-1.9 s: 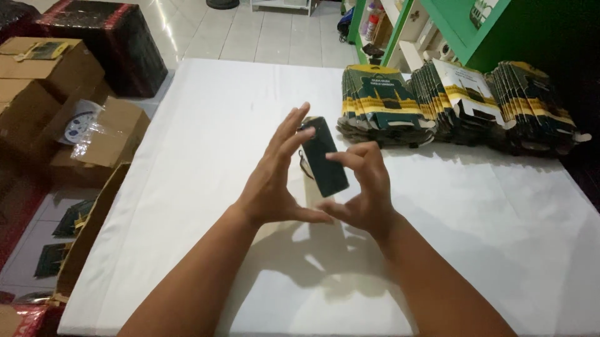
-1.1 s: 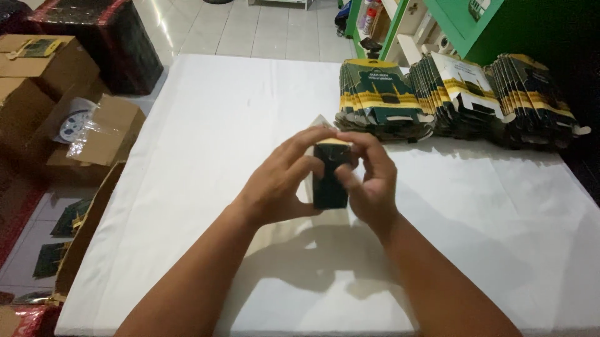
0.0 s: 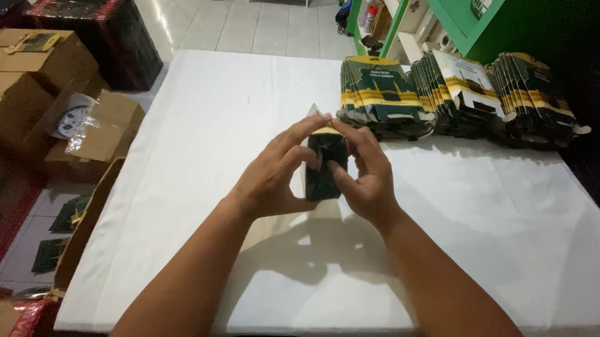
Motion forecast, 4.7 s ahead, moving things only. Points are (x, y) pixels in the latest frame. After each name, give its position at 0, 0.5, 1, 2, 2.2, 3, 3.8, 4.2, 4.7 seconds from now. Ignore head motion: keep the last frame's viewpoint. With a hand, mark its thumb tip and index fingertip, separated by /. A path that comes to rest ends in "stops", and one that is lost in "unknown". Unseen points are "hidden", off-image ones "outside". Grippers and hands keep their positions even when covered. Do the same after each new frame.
green and yellow gift box: (324, 161) (317, 143) (321, 158) (331, 117) (326, 110) (310, 144) (316, 157) (310, 160) (313, 162)
left hand: (324, 198)/(315, 166) (321, 182)/(311, 137) (318, 181)/(303, 140) (295, 138)/(260, 108) (293, 133)/(277, 118) (323, 174)/(288, 100) (325, 183)/(293, 103) (298, 151)/(284, 102) (288, 153)/(308, 122)
right hand: (331, 165)/(335, 121) (306, 175)/(348, 114) (331, 182)/(343, 134) (346, 144)/(405, 108) (344, 136)/(362, 121) (351, 140)/(347, 136) (355, 177)/(347, 155) (333, 160)/(335, 139) (317, 171)/(323, 151)

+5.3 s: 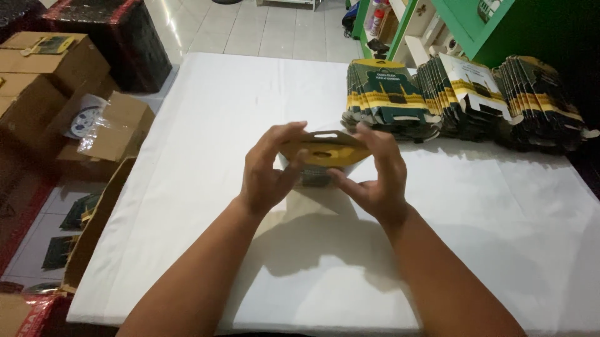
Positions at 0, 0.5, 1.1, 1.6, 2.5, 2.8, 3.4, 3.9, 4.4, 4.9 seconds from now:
green and yellow gift box: (322, 159) (324, 160) (327, 158) (302, 148) hidden hidden hidden hidden hidden hidden
green and yellow gift box: (395, 93) (395, 93) (395, 93) (395, 93) (395, 93) (395, 93) (388, 91) (311, 145) (321, 135) (313, 142)
left hand: (305, 149)/(305, 122) (325, 163)/(311, 157) (323, 156)/(320, 153) (296, 176)/(272, 136) (176, 121)/(162, 112) (322, 161)/(317, 146) (317, 165)/(315, 147) (258, 122)/(296, 144) (320, 160)/(317, 142) (330, 176)/(305, 120)
right hand: (330, 169)/(357, 130) (327, 169)/(353, 160) (342, 161)/(353, 138) (304, 185)/(309, 160) (304, 201)/(304, 173) (334, 133)/(340, 128) (409, 62)/(412, 65) (348, 146)/(351, 141) (361, 148)/(352, 128) (334, 162)/(346, 113)

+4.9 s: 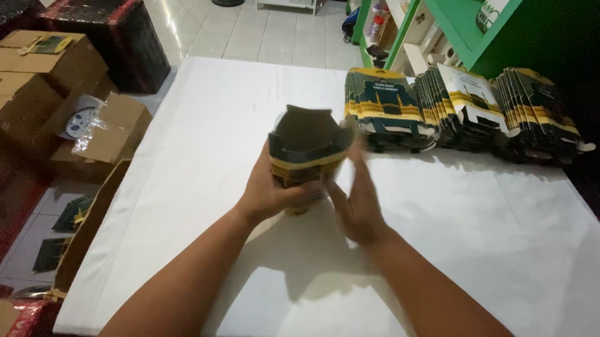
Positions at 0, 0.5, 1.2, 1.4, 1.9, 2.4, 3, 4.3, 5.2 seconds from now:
green and yellow gift box: (307, 156) (319, 163) (321, 171) (320, 171) (320, 173) (316, 174) (326, 172) (331, 170) (308, 178)
left hand: (324, 189)/(300, 132) (326, 204)/(274, 168) (304, 167)/(309, 157) (300, 168)/(293, 142) (294, 161)/(295, 163) (338, 209)/(337, 184) (326, 203)/(325, 173) (335, 217)/(333, 171) (313, 226)/(336, 163)
right hand: (328, 177)/(341, 128) (336, 173)/(334, 155) (349, 181)/(349, 166) (346, 181)/(345, 164) (351, 191)/(365, 157) (323, 206)/(350, 181) (330, 202)/(335, 178) (333, 194)/(333, 176) (322, 219)/(332, 209)

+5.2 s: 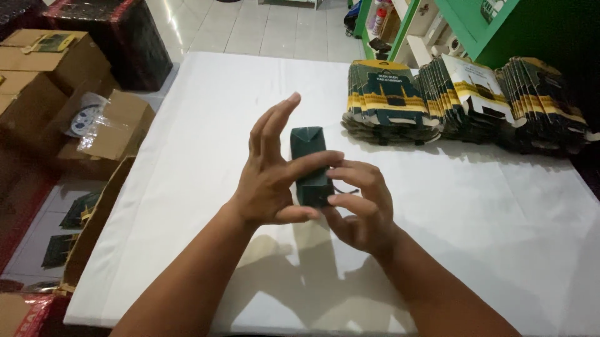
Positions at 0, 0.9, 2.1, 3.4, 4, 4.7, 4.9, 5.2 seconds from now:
green and yellow gift box: (311, 168) (331, 150) (340, 165) (327, 161) (325, 159) (324, 153) (325, 152) (328, 158)
left hand: (317, 216)/(339, 153) (346, 214)/(318, 151) (325, 188)/(314, 166) (326, 182)/(324, 156) (330, 182)/(331, 171) (320, 175)/(313, 138) (319, 164)/(307, 140) (322, 207)/(298, 137)
right hand: (325, 210)/(335, 200) (342, 183)/(337, 164) (340, 168)/(343, 169) (334, 175)/(335, 148) (335, 171)/(340, 168) (340, 168)/(350, 151) (337, 174)/(361, 156) (335, 219)/(343, 159)

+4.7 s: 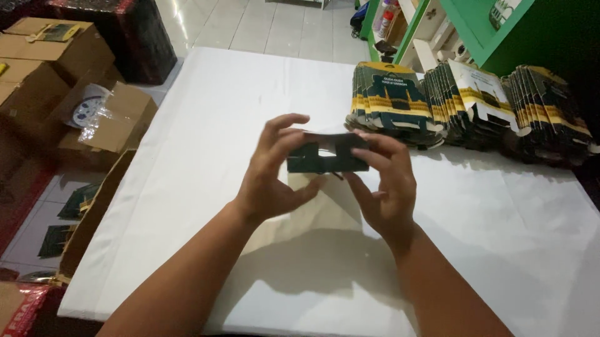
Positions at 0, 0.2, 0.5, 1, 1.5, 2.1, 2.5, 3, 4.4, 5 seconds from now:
green and yellow gift box: (327, 155) (329, 155) (332, 161) (345, 180) (342, 170) (342, 166) (338, 168) (335, 171) (313, 155) (328, 176)
left hand: (323, 177)/(318, 140) (322, 166)/(311, 141) (324, 211)/(302, 139) (343, 218)/(350, 197) (336, 203)/(329, 175) (345, 214)/(340, 166) (334, 185)/(325, 142) (336, 194)/(324, 154) (332, 179)/(303, 110) (336, 200)/(324, 121)
right hand: (343, 171)/(354, 155) (340, 177)/(365, 160) (336, 223)/(346, 162) (374, 181)/(374, 154) (348, 182)/(362, 137) (318, 207)/(377, 129) (342, 189)/(371, 139) (338, 188)/(356, 158) (353, 161)/(348, 148) (349, 204)/(328, 176)

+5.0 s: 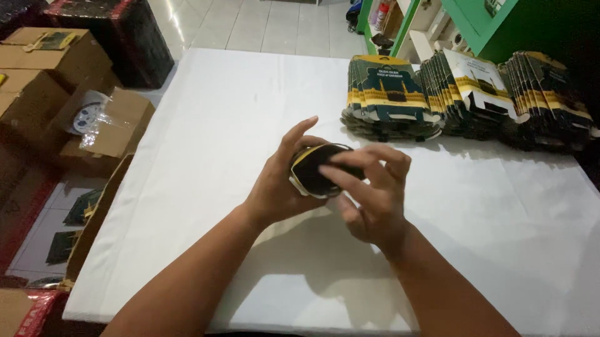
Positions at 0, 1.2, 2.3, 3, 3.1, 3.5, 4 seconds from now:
green and yellow gift box: (321, 170) (318, 160) (325, 162) (244, 141) (163, 132) (90, 213) hidden
left hand: (331, 195)/(314, 115) (288, 149)/(303, 129) (321, 166)/(319, 158) (229, 170)/(218, 140) (141, 154)/(119, 126) (32, 146)/outside (306, 162)/(303, 139)
right hand: (342, 198)/(320, 171) (335, 166)/(348, 147) (325, 170)/(338, 153) (320, 185)/(323, 149) (317, 185)/(315, 161) (318, 175)/(315, 175) (334, 125)/(346, 116)

